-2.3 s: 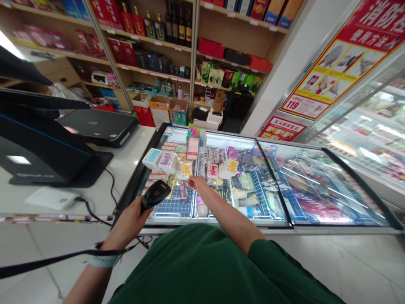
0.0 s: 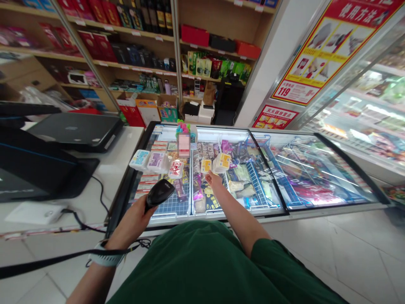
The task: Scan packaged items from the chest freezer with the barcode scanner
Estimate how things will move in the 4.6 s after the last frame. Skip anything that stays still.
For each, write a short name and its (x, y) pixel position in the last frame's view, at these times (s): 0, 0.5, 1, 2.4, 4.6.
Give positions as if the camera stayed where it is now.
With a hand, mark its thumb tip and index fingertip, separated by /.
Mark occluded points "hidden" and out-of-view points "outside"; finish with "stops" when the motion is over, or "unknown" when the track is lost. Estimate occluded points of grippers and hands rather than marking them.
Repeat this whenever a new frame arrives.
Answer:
black barcode scanner: (159, 193) (150, 197) (146, 198) (168, 188) (151, 197)
red-label snack packet: (177, 168) (177, 168) hidden (193, 172) (206, 164)
left hand: (156, 204)/(154, 198) (146, 209)/(145, 203) (143, 210)/(142, 205) (163, 200)/(163, 194) (146, 210)/(146, 204)
right hand: (207, 168)/(210, 174) (181, 175)/(186, 178) unknown

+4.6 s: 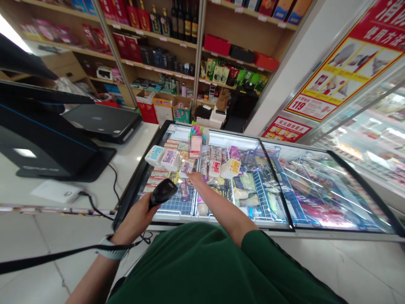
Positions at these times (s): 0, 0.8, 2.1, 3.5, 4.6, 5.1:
black barcode scanner: (163, 192) (173, 185) (181, 184) (180, 189) (158, 191) (165, 187)
purple-label snack packet: (187, 168) (196, 170) (201, 172) (216, 168) stops
left hand: (158, 203)/(158, 198) (166, 196)/(167, 188) (173, 195)/(174, 187) (169, 199)/(173, 189) (151, 203)/(152, 194) (158, 199)/(159, 191)
right hand: (184, 172)/(189, 175) (201, 176)/(203, 177) (206, 178)/(208, 179) (217, 172)/(220, 176) (187, 175)/(190, 177) (199, 175)/(201, 176)

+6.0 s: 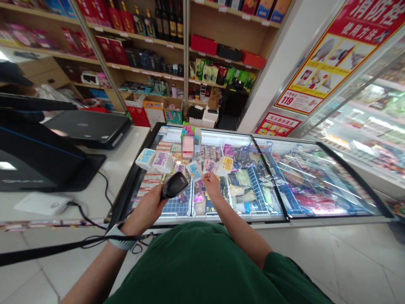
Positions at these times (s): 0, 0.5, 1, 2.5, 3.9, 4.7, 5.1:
black barcode scanner: (174, 185) (174, 186) (174, 186) (153, 194) (158, 190) (170, 188) (171, 188)
blue-label snack packet: (194, 171) (194, 171) (194, 172) (211, 167) stops
purple-label snack packet: (180, 168) (180, 168) (180, 168) hidden (190, 173) (194, 174) (194, 174)
left hand: (167, 197)/(169, 188) (167, 197)/(168, 188) (167, 197)/(168, 189) (148, 205)/(148, 197) (152, 202)/(152, 194) (164, 200)/(165, 191) (165, 200)/(165, 193)

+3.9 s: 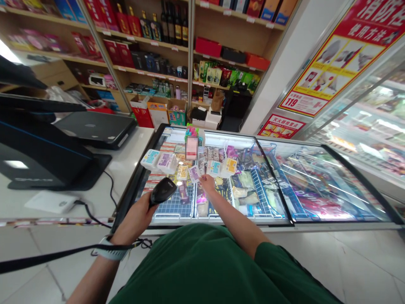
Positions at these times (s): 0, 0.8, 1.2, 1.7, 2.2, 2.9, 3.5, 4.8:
black barcode scanner: (163, 191) (175, 189) (175, 189) (176, 189) (175, 190) (160, 195) (157, 195) (169, 187)
purple-label snack packet: (194, 174) (198, 175) (198, 175) (204, 170) (215, 168) stops
left hand: (157, 203)/(157, 195) (169, 201)/(169, 192) (170, 201)/(169, 194) (170, 200)/(170, 193) (170, 201)/(169, 194) (155, 206)/(155, 200) (151, 206)/(151, 199) (164, 200)/(166, 192)
right hand: (199, 178)/(199, 178) (205, 181)/(204, 178) (205, 180)/(204, 178) (210, 177)/(210, 177) (220, 172)/(219, 178) (181, 177)/(193, 174) (178, 178)/(190, 172) (195, 178)/(199, 168)

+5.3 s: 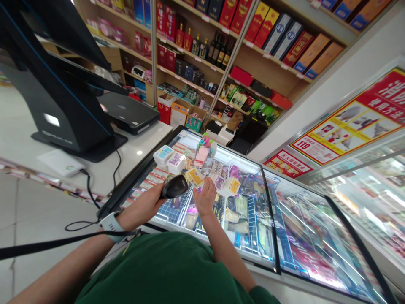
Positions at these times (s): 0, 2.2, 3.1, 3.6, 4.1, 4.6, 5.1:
black barcode scanner: (175, 187) (150, 177) (146, 174) (156, 179) (168, 186) stops
yellow-label snack packet: (196, 178) (216, 180) stops
purple-label snack packet: (177, 160) (177, 160) (177, 160) (192, 166) (196, 175) (193, 176) (213, 179)
left hand: (167, 198)/(169, 192) (141, 185)/(145, 178) (137, 183)/(142, 177) (147, 187)/(153, 179) (157, 194)/(165, 185) stops

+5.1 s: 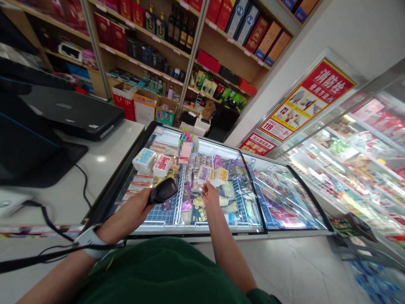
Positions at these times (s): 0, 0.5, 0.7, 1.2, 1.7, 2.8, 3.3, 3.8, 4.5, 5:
black barcode scanner: (163, 191) (161, 191) (159, 191) (135, 193) (133, 192) (171, 194) (171, 194) (168, 193) (160, 191) (147, 193)
red-label snack packet: (162, 164) (162, 164) (162, 164) (162, 164) (167, 164) (193, 183) (191, 184) (206, 178) (213, 173) (212, 172)
left hand: (155, 202)/(158, 193) (154, 201)/(156, 192) (152, 201)/(154, 192) (127, 205)/(127, 194) (125, 206)/(126, 195) (162, 206)/(165, 196) (164, 206)/(165, 198) (162, 204)/(162, 194) (154, 202)/(155, 191) (140, 204)/(142, 194)
right hand: (208, 179)/(207, 185) (215, 178)/(211, 186) (207, 181)/(204, 188) (165, 167)/(168, 174) (165, 167)/(168, 173) (198, 191)/(198, 188) (197, 192)/(196, 189) (209, 185)/(208, 187) (210, 180)/(209, 185) (185, 180)/(185, 184)

